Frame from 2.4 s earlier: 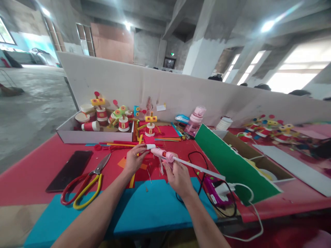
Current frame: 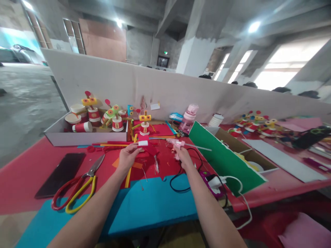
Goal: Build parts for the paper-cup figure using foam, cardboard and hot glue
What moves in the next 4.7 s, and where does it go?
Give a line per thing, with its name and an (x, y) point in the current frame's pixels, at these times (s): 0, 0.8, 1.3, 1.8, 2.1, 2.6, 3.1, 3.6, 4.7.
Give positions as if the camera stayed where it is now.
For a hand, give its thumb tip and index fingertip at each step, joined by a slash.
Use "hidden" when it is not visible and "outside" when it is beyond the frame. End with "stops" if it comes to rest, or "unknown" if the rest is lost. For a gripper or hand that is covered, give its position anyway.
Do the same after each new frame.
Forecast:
right hand: (174, 146)/(173, 150) (151, 144)/(148, 143) (147, 150)/(147, 149) stops

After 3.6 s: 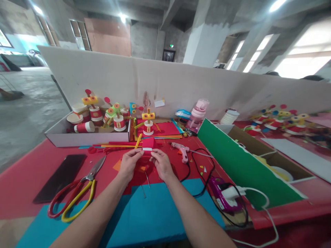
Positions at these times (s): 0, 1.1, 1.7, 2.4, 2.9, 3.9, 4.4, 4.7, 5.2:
red and yellow handled scissors: (83, 185) (83, 185) (83, 185) (83, 185) (83, 185) (83, 185) (83, 185) (83, 182) (123, 182)
small white roll with red foam wrap: (147, 149) (147, 151) (151, 154) (149, 153) (147, 153) (157, 151) (155, 152) (155, 151) (158, 150)
left hand: (144, 152)/(143, 151) (146, 153)/(145, 153) (149, 156)/(148, 157) (147, 155)/(147, 155) (145, 153)/(145, 153) (122, 168)/(121, 167) (70, 199)/(81, 185) (75, 198)/(78, 179) (122, 188)/(128, 178)
right hand: (151, 153)/(150, 152) (150, 153)/(150, 154) (157, 148)/(153, 150) (155, 149)/(153, 150) (146, 158)/(146, 148) (154, 151)/(156, 145) (155, 152)/(155, 147) (156, 151)/(155, 145) (160, 148)/(158, 146)

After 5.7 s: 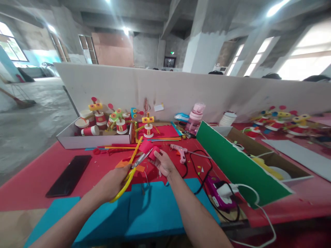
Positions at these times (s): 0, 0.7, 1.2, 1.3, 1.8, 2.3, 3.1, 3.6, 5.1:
red and yellow handled scissors: (130, 172) (131, 171) (132, 170) (132, 170) (133, 170) (109, 165) stops
small white roll with red foam wrap: (154, 153) (154, 153) (154, 153) (154, 153) (152, 155) (154, 152) (161, 147) (158, 150) (150, 158)
red foam strip: (146, 146) (145, 147) (145, 147) (145, 147) (144, 149) (134, 162) (134, 162) (132, 169) hidden
left hand: (130, 178)/(134, 172) (131, 176)/(136, 167) (133, 179)/(136, 169) (133, 179)/(137, 169) (135, 177)/(138, 169) (110, 171)/(109, 162) (108, 164)/(111, 157) (122, 158)/(126, 154) (192, 131)/(195, 131)
right hand: (155, 151)/(153, 149) (154, 151)/(152, 150) (155, 151)/(152, 149) (154, 151)/(151, 149) (151, 154)/(149, 151) (156, 150)/(154, 149) (164, 146)/(164, 147) (160, 147)/(160, 147) (150, 152)/(148, 152)

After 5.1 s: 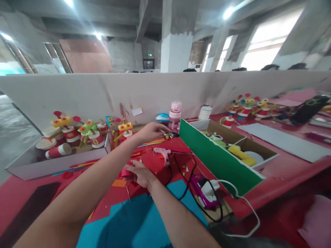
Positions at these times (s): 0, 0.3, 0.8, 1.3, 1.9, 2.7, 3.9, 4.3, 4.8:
small white roll with red foam wrap: (127, 172) (129, 166) (128, 167) (125, 173) (119, 172) (115, 170) (112, 167) (114, 168) (116, 169)
left hand: (167, 134)/(170, 133) (110, 154)/(113, 152) (116, 173)/(120, 164) (119, 175)/(122, 166) (114, 173)/(116, 170) (112, 172)/(112, 167) (108, 168)/(108, 165) (110, 170)/(112, 165) (109, 172)/(114, 166)
right hand: (125, 165)/(125, 165) (128, 162)/(128, 160) (128, 162)/(128, 162) (122, 167)/(128, 168) (125, 164)/(123, 166) (123, 167)/(122, 166) (132, 165)/(129, 161) (148, 153)/(149, 154) (165, 157)/(168, 155)

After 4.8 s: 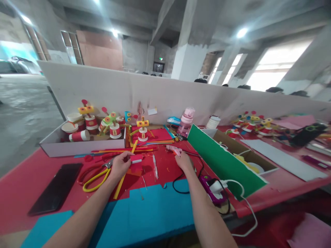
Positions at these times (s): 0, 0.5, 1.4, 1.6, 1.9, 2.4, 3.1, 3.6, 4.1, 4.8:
pink hot glue gun: (176, 151) (170, 153) (149, 159) (147, 160) (146, 160) (145, 161) (148, 160) (150, 160) (152, 159) (155, 159)
right hand: (177, 156)/(180, 154) (173, 152)/(168, 156) (152, 168)/(152, 159) (151, 168)/(150, 160) (150, 168)/(149, 160) (149, 169)/(149, 159) (151, 168)/(151, 161) (153, 168)/(153, 160) (155, 167)/(155, 159) (157, 166)/(158, 158)

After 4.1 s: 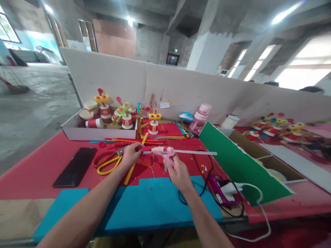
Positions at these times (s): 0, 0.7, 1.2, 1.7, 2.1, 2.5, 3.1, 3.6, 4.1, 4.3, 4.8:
pink hot glue gun: (164, 152) (167, 152) (179, 146) (183, 148) stops
small white roll with red foam wrap: (146, 150) (147, 151) (144, 149) (144, 148) (142, 148) (145, 150) (156, 145) (151, 147) (149, 146) (153, 149) (155, 157)
left hand: (140, 151)/(144, 148) (141, 150)/(144, 148) (142, 150)/(144, 146) (142, 150)/(144, 146) (141, 149)/(142, 145) (144, 152)/(144, 149) (146, 150)/(151, 147) (147, 149)/(148, 149) (146, 145)/(144, 145) (150, 150)/(148, 149) (151, 156)/(150, 157)
right hand: (166, 160)/(166, 152) (168, 159)/(169, 151) (177, 152)/(174, 154) (181, 150)/(183, 152) (156, 143)/(153, 144) (150, 151)/(149, 149) (159, 146)/(159, 145) (155, 149)/(155, 149) (157, 145)/(155, 146) (162, 142)/(157, 145) (155, 151)/(154, 153)

